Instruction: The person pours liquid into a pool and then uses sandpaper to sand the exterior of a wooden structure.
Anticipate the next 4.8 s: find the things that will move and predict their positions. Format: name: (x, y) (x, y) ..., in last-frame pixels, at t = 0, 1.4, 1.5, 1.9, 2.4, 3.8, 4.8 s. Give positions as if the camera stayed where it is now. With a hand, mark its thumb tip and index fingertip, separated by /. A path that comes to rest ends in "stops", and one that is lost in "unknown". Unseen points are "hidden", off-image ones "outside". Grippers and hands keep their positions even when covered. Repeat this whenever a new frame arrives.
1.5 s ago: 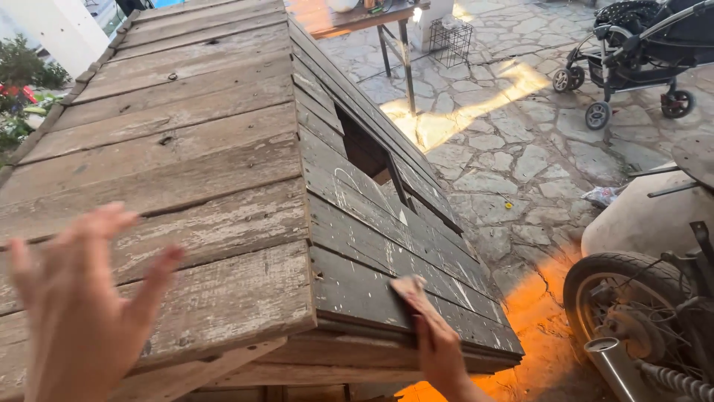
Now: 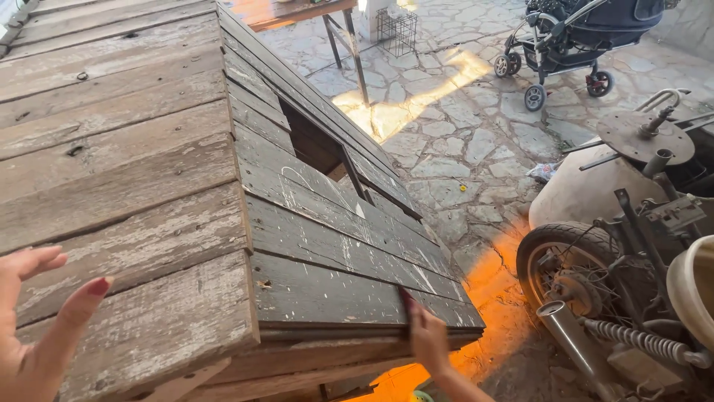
folded piece of sandpaper: (406, 300) (278, 266) (280, 260) (293, 305) (296, 270) (352, 284) (373, 302)
left hand: (100, 283)/(61, 255) (89, 280)/(31, 247) (87, 278)/(31, 246) (84, 282)/(38, 251) (105, 286)/(54, 251) (85, 295)/(53, 261) (86, 294)/(58, 265)
right hand: (412, 306)/(409, 300) (278, 313)/(260, 280) (275, 304)/(260, 268) (287, 340)/(270, 307) (301, 304)/(289, 275) (361, 311)/(348, 291) (373, 310)/(367, 291)

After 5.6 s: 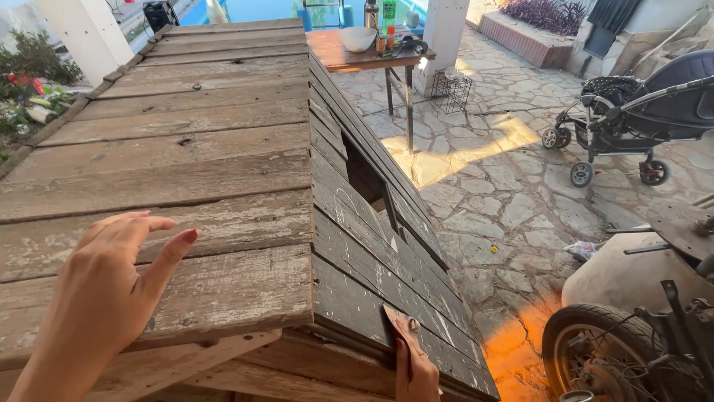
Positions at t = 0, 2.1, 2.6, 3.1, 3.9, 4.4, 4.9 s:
folded piece of sandpaper: (402, 327) (430, 340) (424, 331) (401, 327) (331, 280) (328, 291) (328, 278)
right hand: (397, 348)/(395, 327) (427, 346)/(415, 346) (424, 344)/(418, 328) (395, 353)/(393, 328) (320, 311)/(313, 279) (313, 317)/(307, 288) (320, 309)/(312, 279)

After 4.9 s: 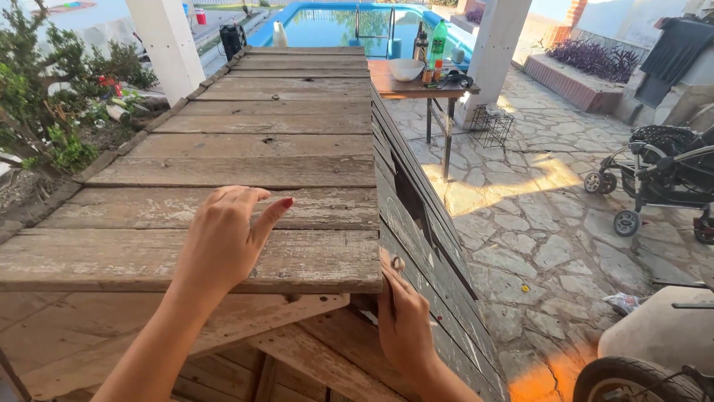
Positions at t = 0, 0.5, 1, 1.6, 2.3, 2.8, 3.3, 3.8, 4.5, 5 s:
folded piece of sandpaper: (389, 265) (388, 266) (395, 287) (414, 311) (423, 314) (427, 325) (435, 336) (440, 333) (438, 331) (425, 314)
right hand: (380, 291)/(374, 264) (384, 289)/(374, 269) (399, 312)/(392, 288) (417, 336)/(409, 314) (427, 332)/(421, 314) (428, 344)/(426, 321) (435, 351)/(435, 332) (440, 347)/(441, 332) (436, 344)/(434, 324) (424, 335)/(418, 313)

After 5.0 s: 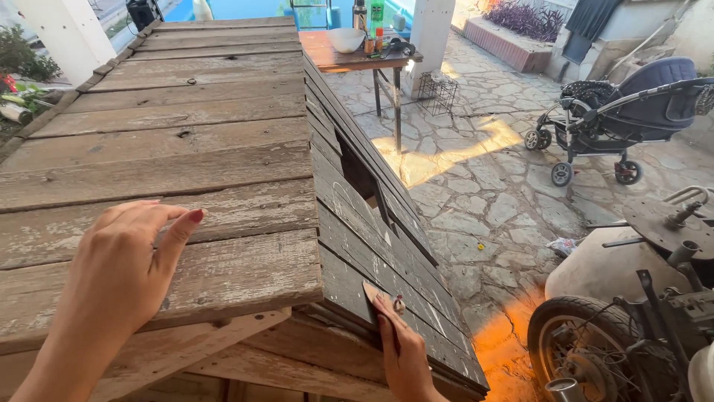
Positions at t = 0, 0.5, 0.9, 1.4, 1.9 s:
folded piece of sandpaper: (380, 299) (362, 288) (357, 278) (344, 258) (349, 257)
right hand: (382, 321)/(374, 299) (367, 313)/(356, 289) (356, 306)/(349, 279) (346, 289)/(336, 263) (353, 289)/(341, 266)

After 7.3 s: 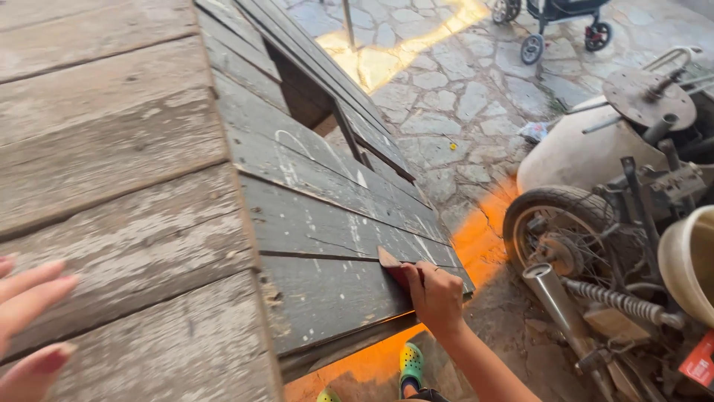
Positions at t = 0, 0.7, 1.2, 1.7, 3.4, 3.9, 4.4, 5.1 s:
folded piece of sandpaper: (394, 268) (313, 267) (331, 267) (294, 273) (409, 285) (361, 273) (311, 263) (310, 287)
right hand: (406, 270)/(417, 288) (306, 283)/(334, 322) (322, 244)/(350, 286) (285, 293)/(321, 331) (394, 244)/(392, 276) (355, 236)/(367, 276) (322, 254)/(343, 296) (289, 233)/(316, 281)

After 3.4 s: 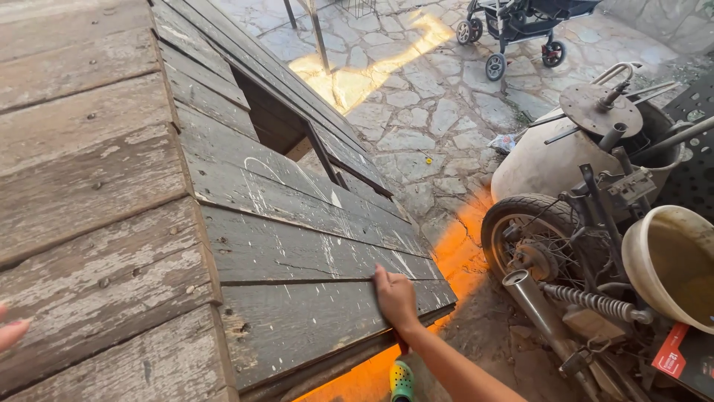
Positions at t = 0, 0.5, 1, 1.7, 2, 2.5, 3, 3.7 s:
folded piece of sandpaper: (389, 307) (339, 300) (287, 296) (285, 322) (371, 315) (390, 321) (394, 301) (399, 311)
right hand: (372, 266)/(372, 299) (332, 262)/(346, 303) (298, 286)/(320, 327) (261, 269)/(291, 316) (347, 274)/(363, 308) (369, 271)/(371, 302) (381, 273)/(382, 299) (390, 272)/(384, 298)

